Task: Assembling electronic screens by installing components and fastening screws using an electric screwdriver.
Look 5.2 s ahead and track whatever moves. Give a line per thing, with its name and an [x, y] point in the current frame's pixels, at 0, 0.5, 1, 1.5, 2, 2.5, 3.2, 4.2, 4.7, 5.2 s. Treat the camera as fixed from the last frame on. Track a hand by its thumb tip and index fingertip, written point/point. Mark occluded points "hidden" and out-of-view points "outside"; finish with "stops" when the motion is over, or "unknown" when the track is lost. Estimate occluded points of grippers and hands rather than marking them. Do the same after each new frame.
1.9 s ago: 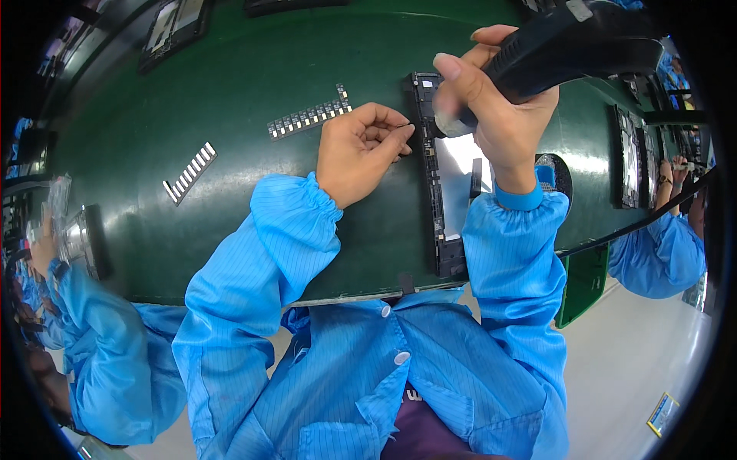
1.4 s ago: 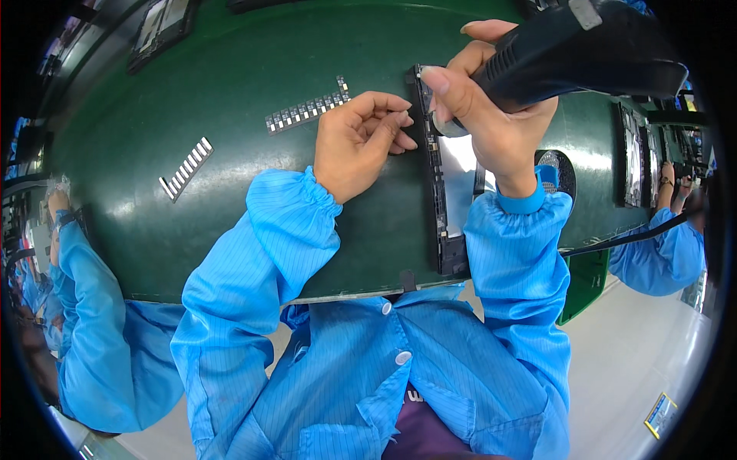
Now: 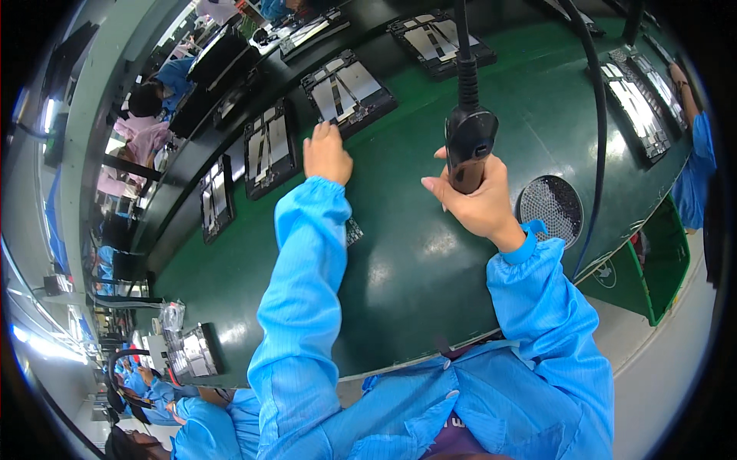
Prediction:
black electric screwdriver: [469, 149] [456, 157] [441, 153] [595, 118] [565, 127] [593, 124] [580, 119] [532, 143] [395, 130] [392, 138]
black and silver screen assembly: [348, 94] [321, 111] stops
black and silver screen assembly: [271, 147] [270, 143] [246, 161] [430, 233] [449, 228] [454, 218] [450, 224] stops
left hand: [334, 149]/[330, 132] [254, 196]/[253, 169] [204, 201]/[196, 182] [399, 309]/[404, 286] [466, 316]/[470, 287] [465, 309]/[479, 293] [418, 265]/[416, 257] [406, 211]/[391, 204] [403, 212]/[401, 210] [397, 210]/[396, 210]
right hand: [429, 179]/[440, 158] [430, 184]/[438, 161] [426, 181]/[436, 157] [536, 127]/[552, 101] [512, 148]/[527, 118] [538, 137]/[552, 121] [529, 135]/[543, 118] [462, 163]/[473, 114] [352, 184]/[355, 150] [351, 194]/[356, 166]

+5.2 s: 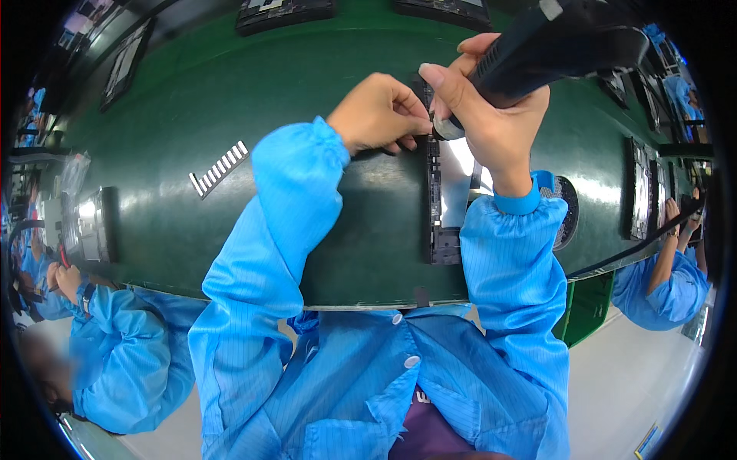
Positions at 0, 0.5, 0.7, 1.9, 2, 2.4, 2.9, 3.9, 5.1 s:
black electric screwdriver: [536, 58] [548, 70] [638, 126] [638, 170] [638, 170] [644, 182] [565, 35] [540, 35] [604, 160]
black and silver screen assembly: [465, 170] [465, 170] [465, 170] [465, 170] [465, 170] [465, 170] [465, 170] [465, 170] [482, 33]
strip of small black and silver components: hidden [367, 119] [368, 128] hidden hidden [343, 141] stops
left hand: [423, 121]/[419, 120] [381, 125]/[366, 98] [385, 128]/[373, 104] [390, 127]/[387, 109] [391, 135]/[389, 115] [404, 231]/[395, 169] [425, 217]/[426, 190] [408, 191]/[429, 190] [447, 92]/[456, 67]
right hand: [428, 71]/[455, 47] [442, 72]/[470, 45] [536, 78]/[574, 53] [593, 142]/[605, 143] [594, 143]/[606, 143] [608, 146]/[620, 143] [462, 40]/[486, 13] [428, 50]/[457, 33] [624, 195]/[551, 117]

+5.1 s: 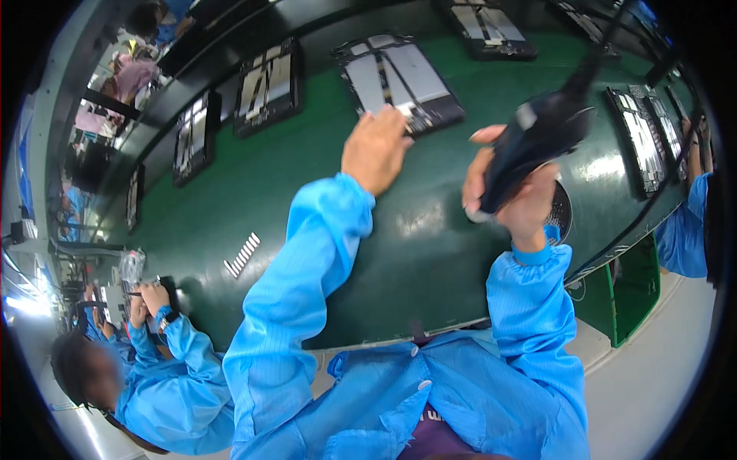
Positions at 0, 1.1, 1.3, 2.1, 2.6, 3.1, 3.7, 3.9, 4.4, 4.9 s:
black electric screwdriver: [532, 144] [483, 141] [473, 141] [616, 146] [604, 133] [607, 134] [546, 147] [522, 156] [522, 158] [538, 148]
black and silver screen assembly: [397, 85] [360, 58] stops
black and silver screen assembly: [268, 86] [252, 80] [238, 92] [446, 210] [457, 207] [446, 213] stops
left hand: [406, 143]/[404, 118] [229, 114]/[226, 98] [190, 118]/[187, 101] [435, 312]/[442, 287] [446, 296]/[457, 286] [403, 251]/[406, 244] [436, 244]/[430, 224] [431, 245]/[429, 231] [432, 246]/[430, 235] [376, 206]/[379, 197]
right hand: [560, 167]/[472, 131] [434, 183]/[448, 159] [432, 192]/[445, 152] [556, 144]/[571, 132] [553, 134]/[567, 118] [554, 134]/[568, 123] [460, 184]/[481, 126] [443, 196]/[461, 135] [441, 203]/[460, 141] [442, 191]/[460, 140]

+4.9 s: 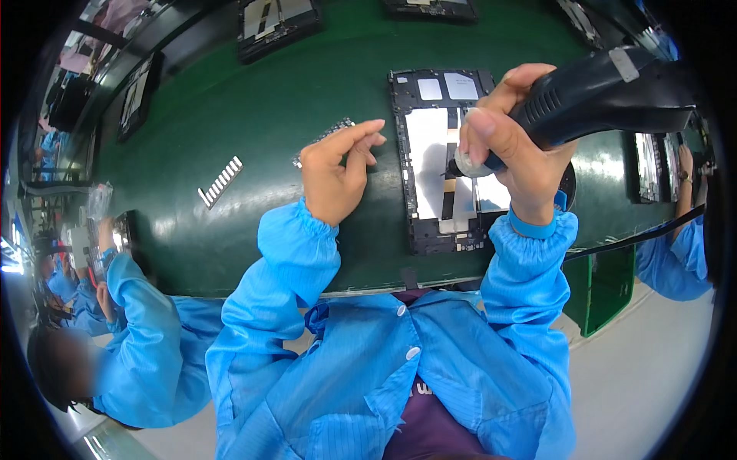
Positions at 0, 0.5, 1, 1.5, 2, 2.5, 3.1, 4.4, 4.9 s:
black electric screwdriver: [582, 101] [568, 76] [479, 33] [457, 41] [453, 39] [434, 46] [500, 44] [613, 120] [631, 132]
left hand: [375, 138]/[380, 129] [405, 127]/[403, 124] [409, 127]/[404, 128] [409, 129]/[397, 127] [405, 129]/[396, 127] [406, 126]/[397, 127] [303, 172]/[286, 161] [378, 181]/[377, 172] [442, 224]/[456, 215]
right hand: [473, 120]/[499, 73] [455, 92]/[484, 50] [396, 54]/[423, 26] [376, 64]/[409, 29] [373, 66]/[403, 36] [385, 96]/[415, 41] [388, 75]/[412, 39] [565, 103]/[581, 96] [578, 103]/[598, 93]

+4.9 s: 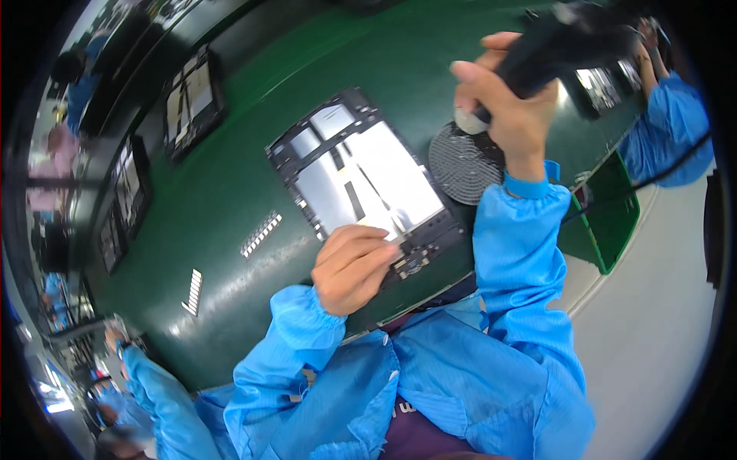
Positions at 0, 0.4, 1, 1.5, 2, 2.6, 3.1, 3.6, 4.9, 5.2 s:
black electric screwdriver: [541, 60] [324, 83] [260, 85] [246, 94] [247, 97] [463, 55] [409, 81] [419, 88] [544, 43] [549, 45]
black and silver screen assembly: [364, 187] [364, 187] [364, 187] [364, 187] [364, 187] [344, 181] [208, 85] [207, 94] stops
black and silver screen assembly: [192, 101] [192, 101] [192, 101] [192, 101] [192, 101] [192, 101] [192, 101] [165, 146] [338, 187] [342, 172]
left hand: [390, 255]/[393, 245] [295, 230]/[291, 221] [236, 228]/[236, 219] [233, 232]/[235, 220] [235, 232]/[235, 217] [392, 267]/[391, 248] [217, 135]/[215, 112] [160, 201]/[154, 165] [368, 305]/[367, 267] [432, 257]/[448, 226]
right hand: [460, 68]/[481, 40] [266, 156]/[262, 93] [231, 155]/[230, 116] [229, 165]/[223, 131] [228, 158]/[220, 122] [385, 63]/[411, 33] [340, 128]/[354, 96] [359, 126]/[368, 96] [473, 55]/[491, 32] [483, 59]/[499, 42]

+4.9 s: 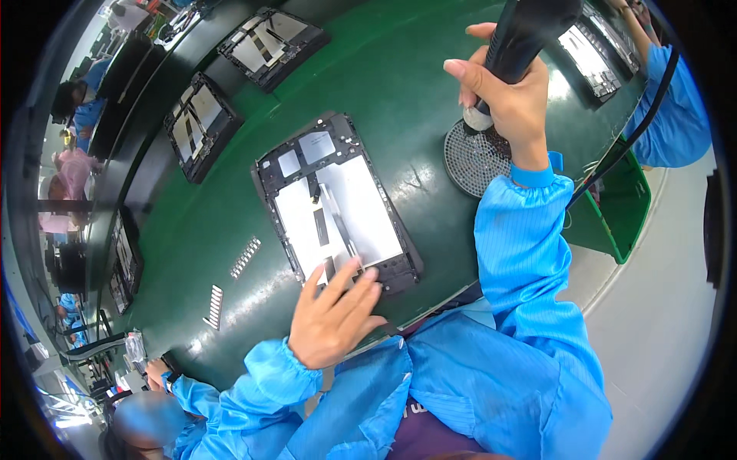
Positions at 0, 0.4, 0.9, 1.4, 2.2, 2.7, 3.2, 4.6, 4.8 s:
black electric screwdriver: [521, 40] [528, 41] [527, 40] [528, 39] [502, 50] [505, 49] [507, 48] [360, 56] [328, 59]
black and silver screen assembly: [334, 207] [337, 192] [361, 193] [392, 174] stops
left hand: [370, 319]/[365, 283] [431, 269]/[445, 237] [332, 195]/[302, 160] [352, 178]/[348, 163] [431, 186]/[425, 172] [427, 182]/[423, 171] [430, 182]/[428, 171] [339, 175]/[337, 178] [341, 172]/[339, 173]
right hand: [448, 65]/[465, 36] [460, 66]/[476, 46] [467, 57]/[483, 40] [472, 58]/[486, 42] [404, 129]/[415, 71] [405, 130]/[417, 69] [411, 127]/[423, 64] [303, 156]/[296, 98] [274, 161]/[281, 119]

